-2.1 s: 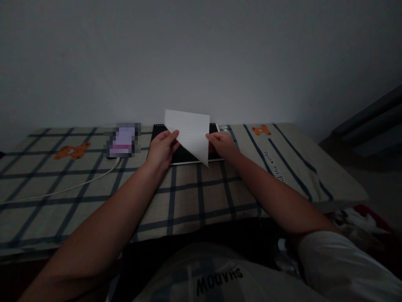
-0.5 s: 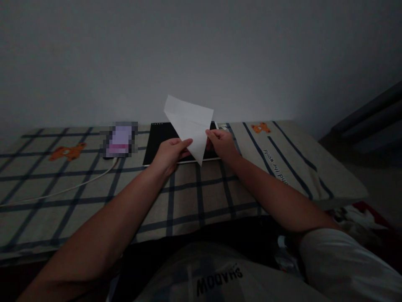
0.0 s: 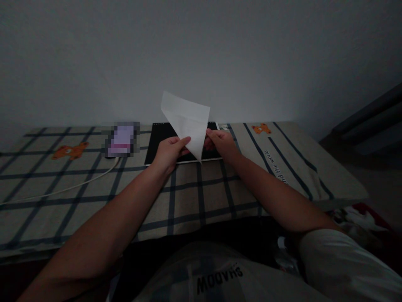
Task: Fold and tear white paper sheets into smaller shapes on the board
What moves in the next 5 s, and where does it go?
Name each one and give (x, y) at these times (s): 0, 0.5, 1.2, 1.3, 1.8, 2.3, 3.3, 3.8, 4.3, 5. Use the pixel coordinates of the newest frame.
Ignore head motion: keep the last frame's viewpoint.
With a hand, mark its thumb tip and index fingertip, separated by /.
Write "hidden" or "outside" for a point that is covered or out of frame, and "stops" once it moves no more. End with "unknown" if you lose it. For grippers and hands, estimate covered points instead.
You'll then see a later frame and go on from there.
white paper sheet: (189, 120) (191, 119) (188, 114) (187, 113) (192, 113) (192, 114) (197, 126) (199, 133) (200, 138) (199, 138)
left hand: (192, 137)/(187, 141) (196, 138)/(195, 143) (199, 141)/(196, 145) (198, 141)/(195, 145) (201, 144)/(196, 150) (202, 143)/(196, 150) (197, 148)/(195, 145) (192, 140)/(193, 139) (194, 141)/(192, 142) (191, 137)/(189, 138)
right hand: (204, 129)/(206, 143) (201, 134)/(205, 142) (200, 136)/(202, 144) (198, 139)/(200, 144) (199, 136)/(203, 141) (197, 141)/(200, 146) (199, 137)/(205, 146) (202, 137)/(203, 136) (195, 147)/(200, 147) (196, 145)/(198, 147)

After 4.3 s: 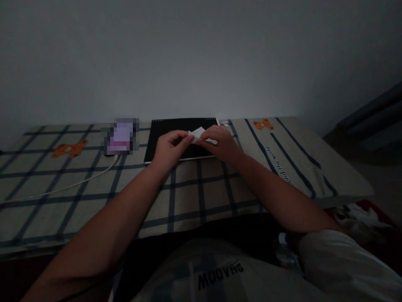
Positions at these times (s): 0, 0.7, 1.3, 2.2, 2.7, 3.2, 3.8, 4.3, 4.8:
left hand: (193, 137)/(192, 139) (190, 133)/(188, 135) (187, 131)/(185, 134) (179, 126)/(177, 130) (185, 138)/(182, 139) (188, 151)/(189, 150) (187, 147)/(190, 146) (209, 166)/(200, 147) (210, 166)/(199, 147)
right hand: (195, 143)/(200, 144) (195, 141)/(198, 144) (194, 143)/(196, 145) (202, 136)/(201, 138) (207, 136)/(206, 138) (205, 150)/(203, 150) (208, 147)/(203, 148) (207, 148)/(204, 149) (207, 149)/(204, 151)

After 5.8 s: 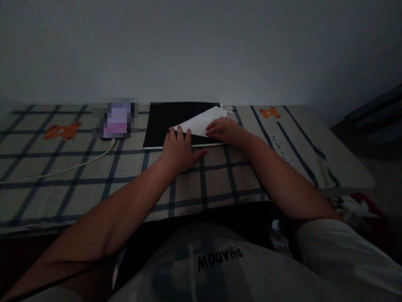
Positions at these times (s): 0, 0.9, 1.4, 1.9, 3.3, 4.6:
right hand: (208, 136)/(205, 138) (207, 135)/(200, 132) (207, 134)/(200, 131) (208, 135)/(200, 131) (213, 136)/(205, 138) (195, 128)/(188, 124)

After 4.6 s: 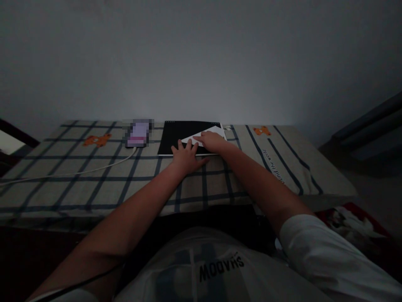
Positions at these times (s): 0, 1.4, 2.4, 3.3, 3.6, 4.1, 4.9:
right hand: (200, 141)/(194, 138) (218, 134)/(212, 129) (196, 141)/(191, 138) (197, 140)/(190, 137) (208, 136)/(200, 133) (220, 134)/(212, 130) (209, 137)/(204, 134)

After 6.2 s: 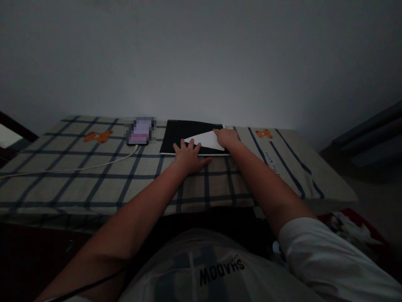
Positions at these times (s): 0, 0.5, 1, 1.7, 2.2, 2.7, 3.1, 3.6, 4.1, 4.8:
left hand: (212, 157)/(200, 143) (211, 144)/(201, 138) (213, 147)/(203, 137) (213, 149)/(202, 136) (206, 150)/(192, 138) (206, 148)/(190, 139) (205, 147)/(202, 137) (203, 150)/(201, 138) (204, 153)/(203, 137) (204, 155)/(205, 142)
right hand: (220, 134)/(214, 131) (217, 132)/(214, 131) (217, 133)/(214, 131) (210, 140)/(203, 134) (210, 138)/(202, 133) (210, 141)/(204, 136) (211, 141)/(205, 137) (206, 146)/(202, 142) (205, 153)/(203, 140) (207, 160)/(201, 141)

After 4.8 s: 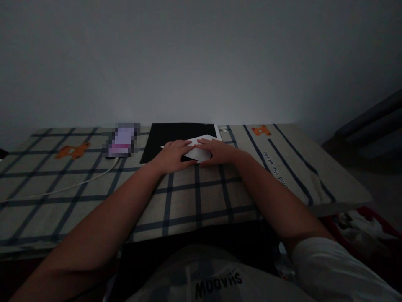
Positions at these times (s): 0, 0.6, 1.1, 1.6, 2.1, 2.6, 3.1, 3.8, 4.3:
white paper sheet: (197, 148) (198, 148) (198, 148) (197, 148) (197, 146) (199, 146) (198, 148) (195, 136) (196, 138)
left hand: (196, 162)/(197, 147) (191, 147)/(185, 136) (182, 143)/(170, 135) (186, 145)/(179, 132) (194, 159)/(195, 144) (196, 160)/(196, 145) (196, 161)/(196, 144) (183, 138)/(185, 136) (182, 137)/(184, 135)
right hand: (200, 167)/(193, 146) (200, 144)/(204, 131) (202, 142)/(205, 129) (201, 149)/(202, 135) (200, 157)/(198, 144) (200, 161)/(197, 147) (204, 164)/(196, 151) (205, 140)/(202, 138) (207, 134)/(205, 134)

